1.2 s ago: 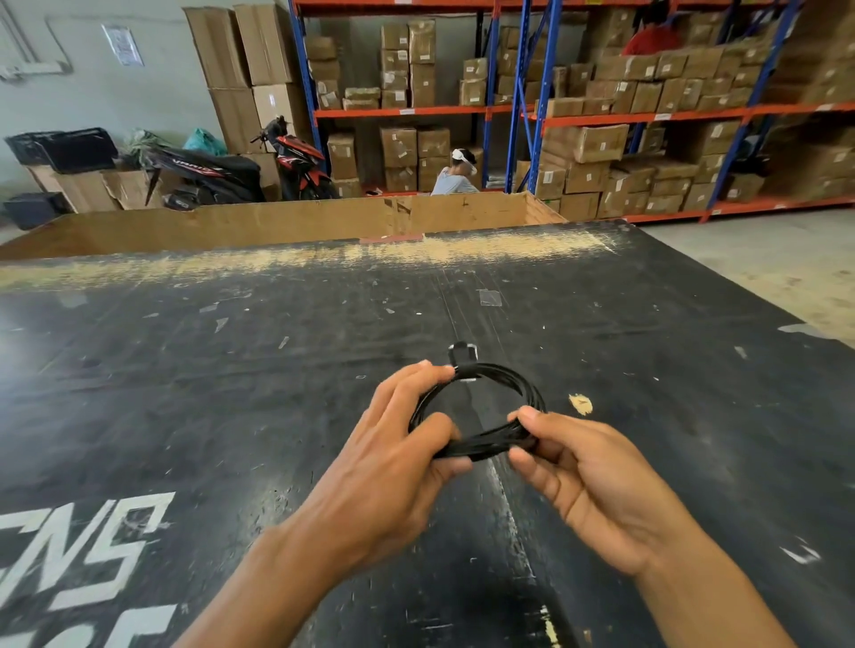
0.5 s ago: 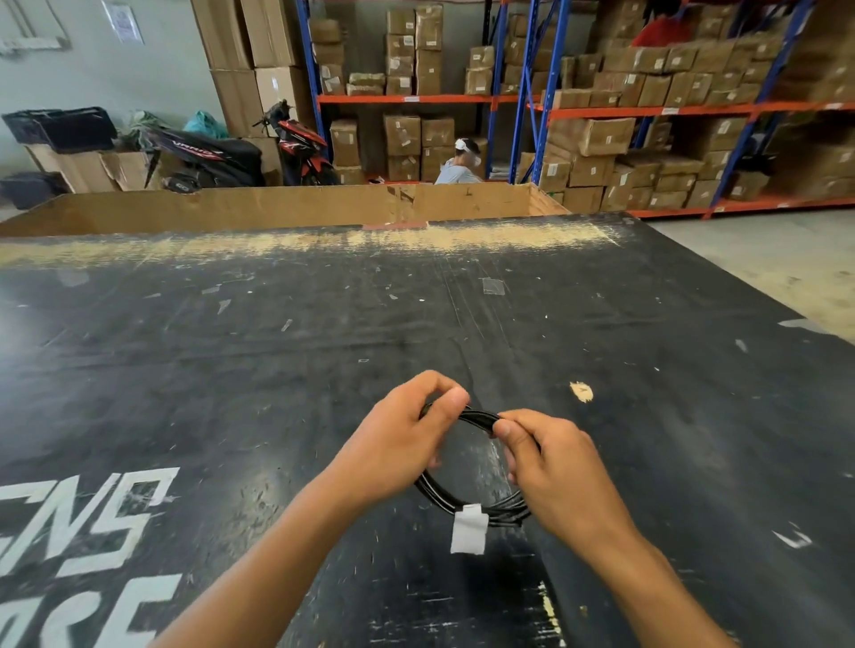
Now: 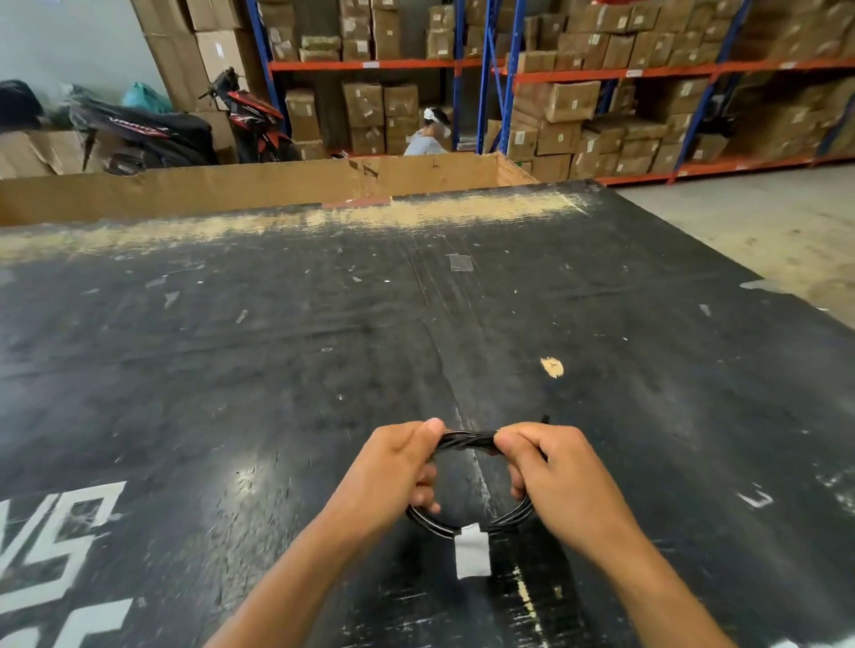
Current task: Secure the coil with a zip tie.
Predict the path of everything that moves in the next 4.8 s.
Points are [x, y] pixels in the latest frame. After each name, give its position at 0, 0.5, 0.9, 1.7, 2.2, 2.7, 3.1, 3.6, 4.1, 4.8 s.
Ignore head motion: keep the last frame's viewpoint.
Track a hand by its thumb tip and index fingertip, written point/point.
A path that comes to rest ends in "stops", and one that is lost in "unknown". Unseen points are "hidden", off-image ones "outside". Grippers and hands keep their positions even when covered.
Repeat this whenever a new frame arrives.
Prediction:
coiled black cable with white label: [470, 484] [481, 473] [452, 446] [453, 435] [463, 446] [470, 449] [474, 452] [479, 461] [479, 440] [481, 439]
black cable tie strap: [545, 420] [545, 420] [545, 420] [514, 425] [479, 410] [485, 410] [484, 403] [489, 404] [493, 389] [503, 389]
left hand: [436, 417]/[459, 453] [459, 423]/[470, 420] [429, 400]/[439, 401] [432, 386]/[442, 391] [448, 392]/[459, 397] [447, 389]/[459, 391] [449, 394]/[466, 390] [457, 406]/[467, 386] [464, 403]/[469, 378] [467, 406]/[470, 403]
right hand: [503, 431]/[520, 471] [505, 425]/[518, 473] [563, 450]/[565, 423] [483, 440]/[487, 428] [482, 431]/[478, 418] [492, 423]/[491, 418] [494, 426]/[489, 419] [494, 412]/[484, 412] [494, 402]/[488, 401] [495, 408]/[507, 376]

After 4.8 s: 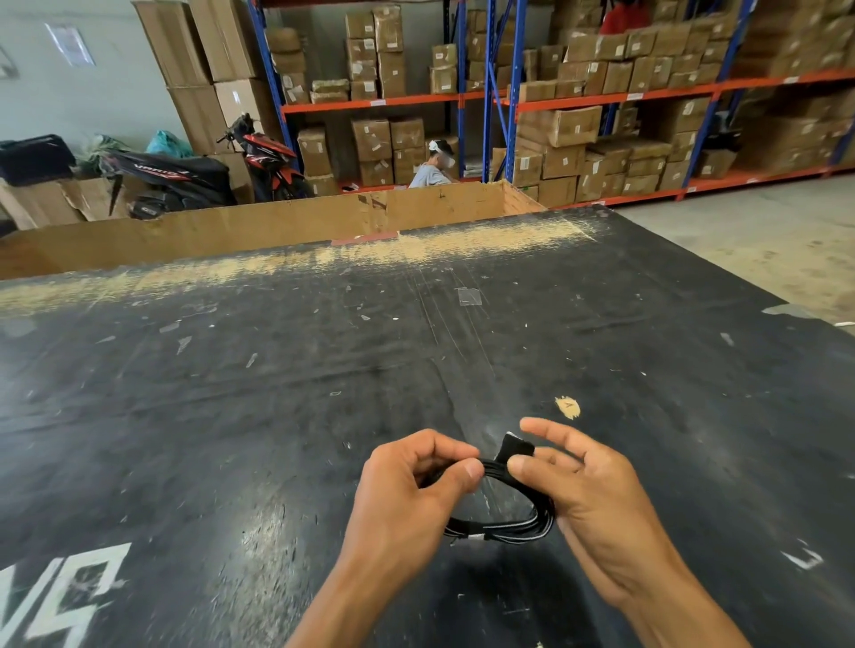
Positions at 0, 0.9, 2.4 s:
coiled black cable with white label: [494, 502] [504, 527] [351, 371]
black cable tie strap: [514, 449] [511, 461] [350, 346]
left hand: [477, 465]/[481, 463] [471, 475]/[481, 464] [328, 368]/[313, 358]
right hand: [508, 467]/[519, 430] [506, 436]/[506, 477] [386, 364]/[388, 359]

